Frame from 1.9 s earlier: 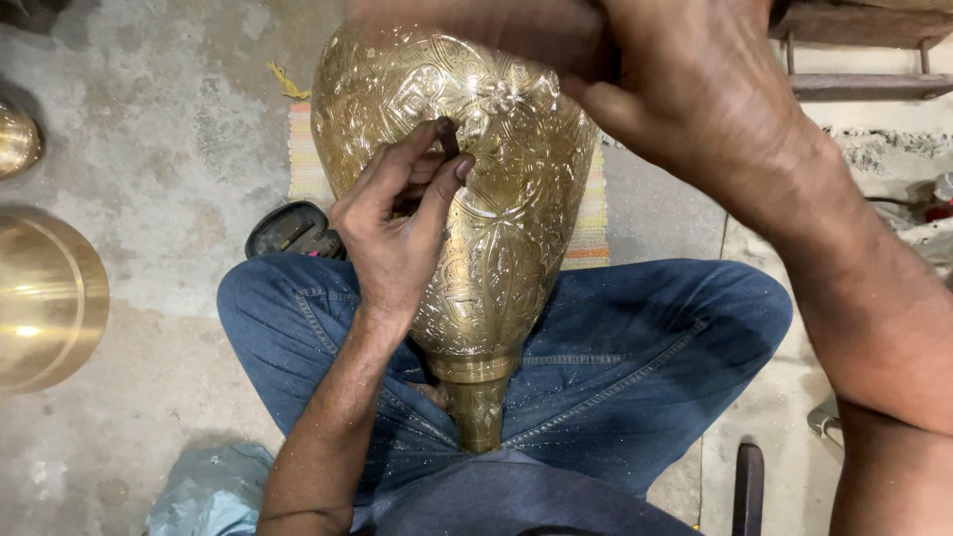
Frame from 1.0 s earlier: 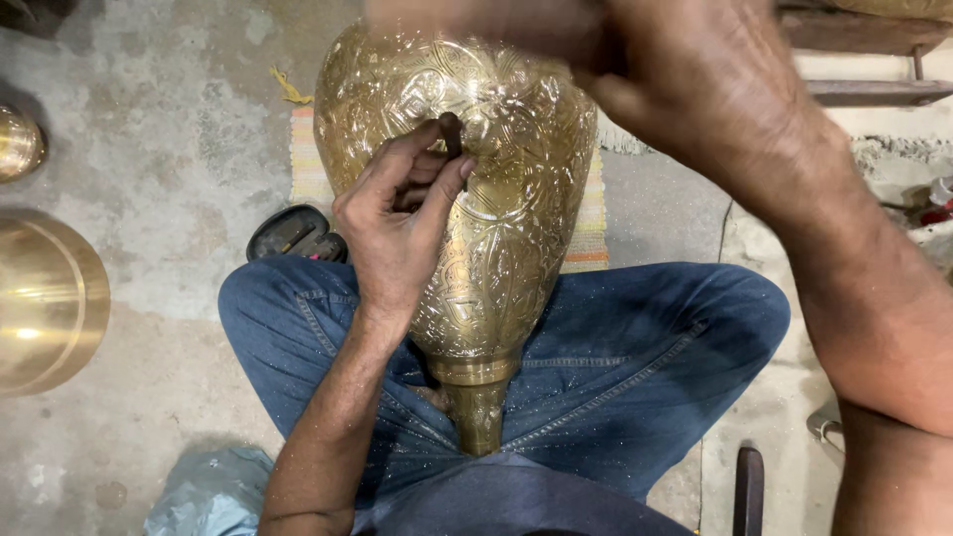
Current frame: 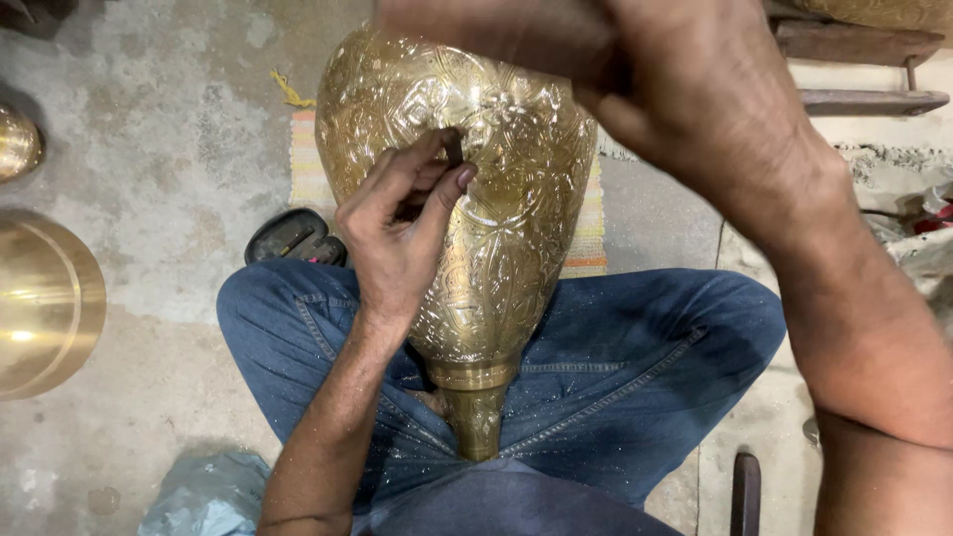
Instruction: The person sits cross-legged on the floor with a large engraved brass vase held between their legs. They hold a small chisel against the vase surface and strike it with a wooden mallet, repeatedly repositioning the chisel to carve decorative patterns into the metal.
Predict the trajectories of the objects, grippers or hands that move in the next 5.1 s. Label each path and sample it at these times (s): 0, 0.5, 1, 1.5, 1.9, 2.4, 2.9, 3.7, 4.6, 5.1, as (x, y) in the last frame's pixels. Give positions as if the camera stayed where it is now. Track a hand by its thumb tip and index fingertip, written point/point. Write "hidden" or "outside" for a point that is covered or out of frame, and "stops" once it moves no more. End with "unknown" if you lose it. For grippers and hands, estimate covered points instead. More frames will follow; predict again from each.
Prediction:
small metal chisel: (454, 152) (462, 165) (471, 182) (319, 152) (307, 143) (453, 115) (462, 124) (467, 116) stops
wooden stick mallet: (576, 70) (592, 101) (599, 116) (624, 83) (624, 76) outside (571, 26) (567, 51) (583, 65) (582, 62)
left hand: (462, 173)/(445, 142) (467, 180)/(453, 158) (466, 193)/(451, 175) (307, 157)/(303, 149) (313, 143)/(323, 145) (458, 142)/(440, 103) (470, 148)/(452, 104) (472, 144)/(459, 114) (473, 146)/(457, 117) (476, 146)/(461, 102)

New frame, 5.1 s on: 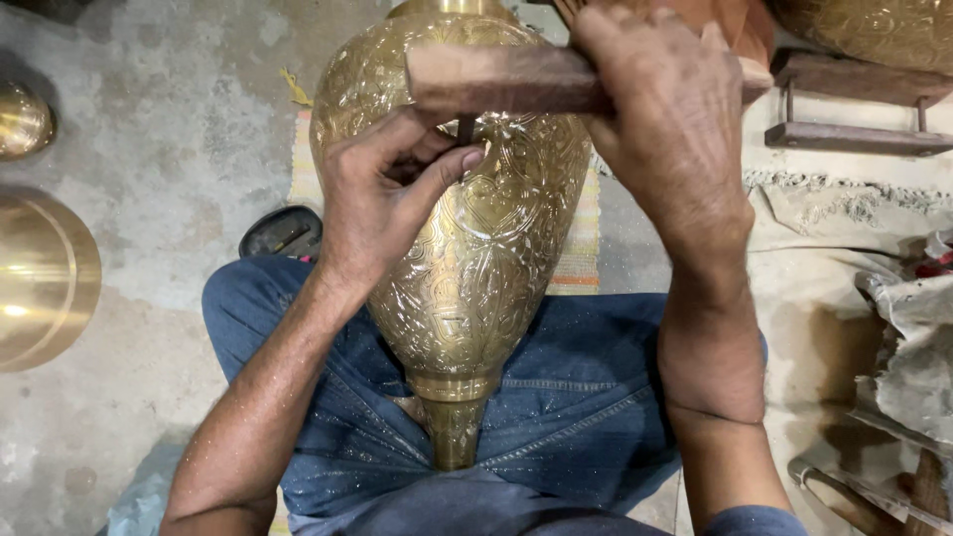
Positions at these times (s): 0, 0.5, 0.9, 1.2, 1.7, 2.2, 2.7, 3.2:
wooden stick mallet: (581, 80) (570, 52) (564, 78) (568, 49) (598, 49) (594, 50) (598, 53) (686, 27)
left hand: (471, 156)/(459, 111) (470, 159)/(456, 134) (471, 159)/(460, 111) (469, 162)/(456, 132) (469, 161)/(457, 124) (472, 162)/(459, 119) (472, 164)/(457, 139) (466, 163)/(456, 123)
right hand: (574, 85)/(583, 28) (576, 70)/(589, 29) (578, 81)/(575, 20) (576, 88)/(588, 41) (569, 82)/(565, 38) (570, 88)/(583, 49) (574, 88)/(614, 10) (598, 35)/(632, 5)

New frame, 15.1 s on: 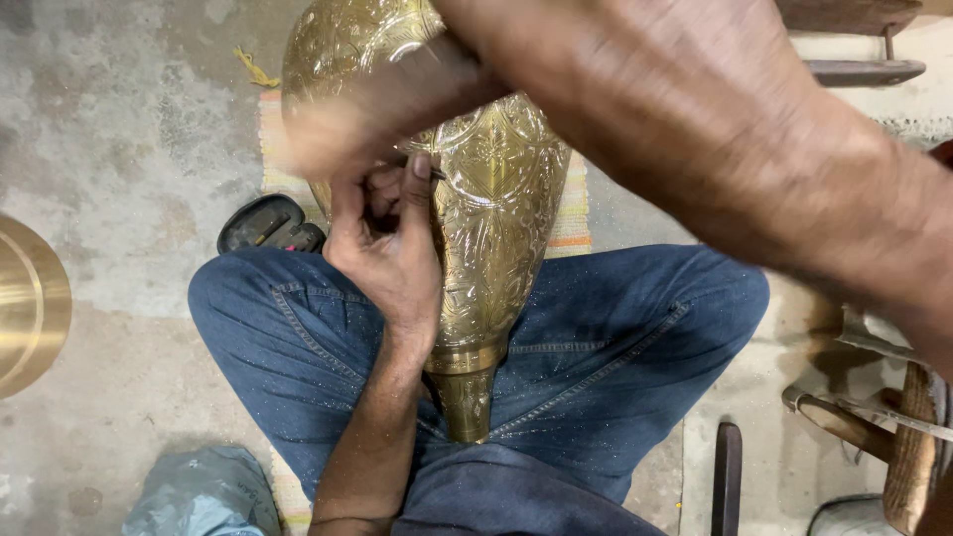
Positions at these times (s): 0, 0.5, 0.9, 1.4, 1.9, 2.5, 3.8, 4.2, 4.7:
small metal chisel: (405, 161) (403, 162) (348, 163) (282, 122) (261, 111) (451, 123) (457, 112) stops
wooden stick mallet: hidden (455, 55) (528, 32) (592, 53) (614, 27) (559, 37) (592, 43) (577, 58) (573, 44)
left hand: (418, 163)/(388, 154) (419, 170)/(390, 161) (365, 157)/(338, 152) (295, 116)/(303, 111) (264, 87)/(262, 91) (465, 144)/(446, 104) (463, 130)/(447, 113) (465, 137)/(452, 121) (469, 137)/(454, 133)

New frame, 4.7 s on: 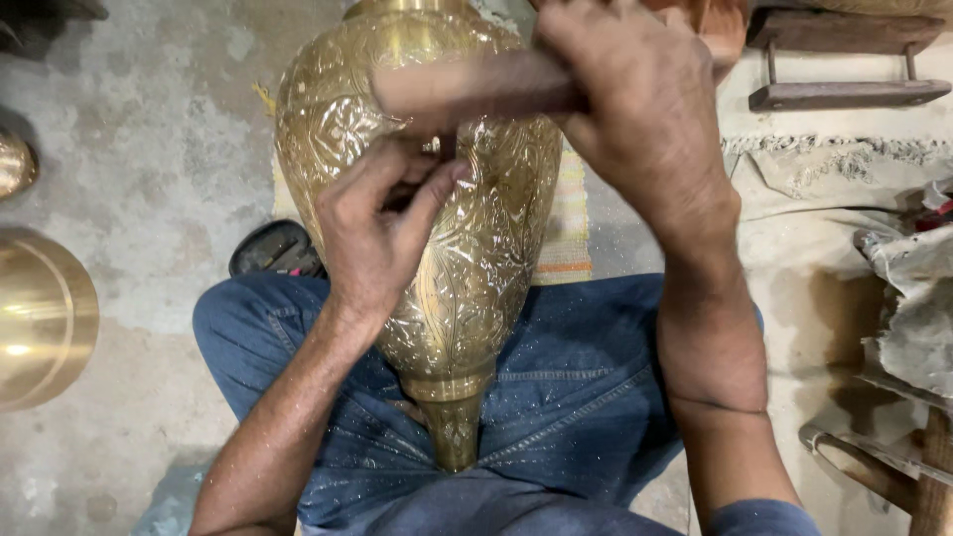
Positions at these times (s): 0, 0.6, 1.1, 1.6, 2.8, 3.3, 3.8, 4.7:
wooden stick mallet: (551, 82) (591, 47) (544, 92) (550, 90) (607, 56) (616, 62) (567, 76) (534, 81)
left hand: (458, 169)/(443, 165) (453, 172)/(437, 137) (456, 177)/(442, 141) (452, 174)/(446, 162) (447, 176)/(443, 134) (453, 173)/(449, 128) (452, 178)/(449, 138) (448, 173)/(436, 134)
right hand: (547, 84)/(549, 17) (542, 88)/(553, 20) (529, 100)/(536, 41) (546, 91)/(558, 59) (546, 72)/(580, 21) (552, 66)/(573, 44) (556, 99)/(550, 75) (558, 109)/(562, 67)

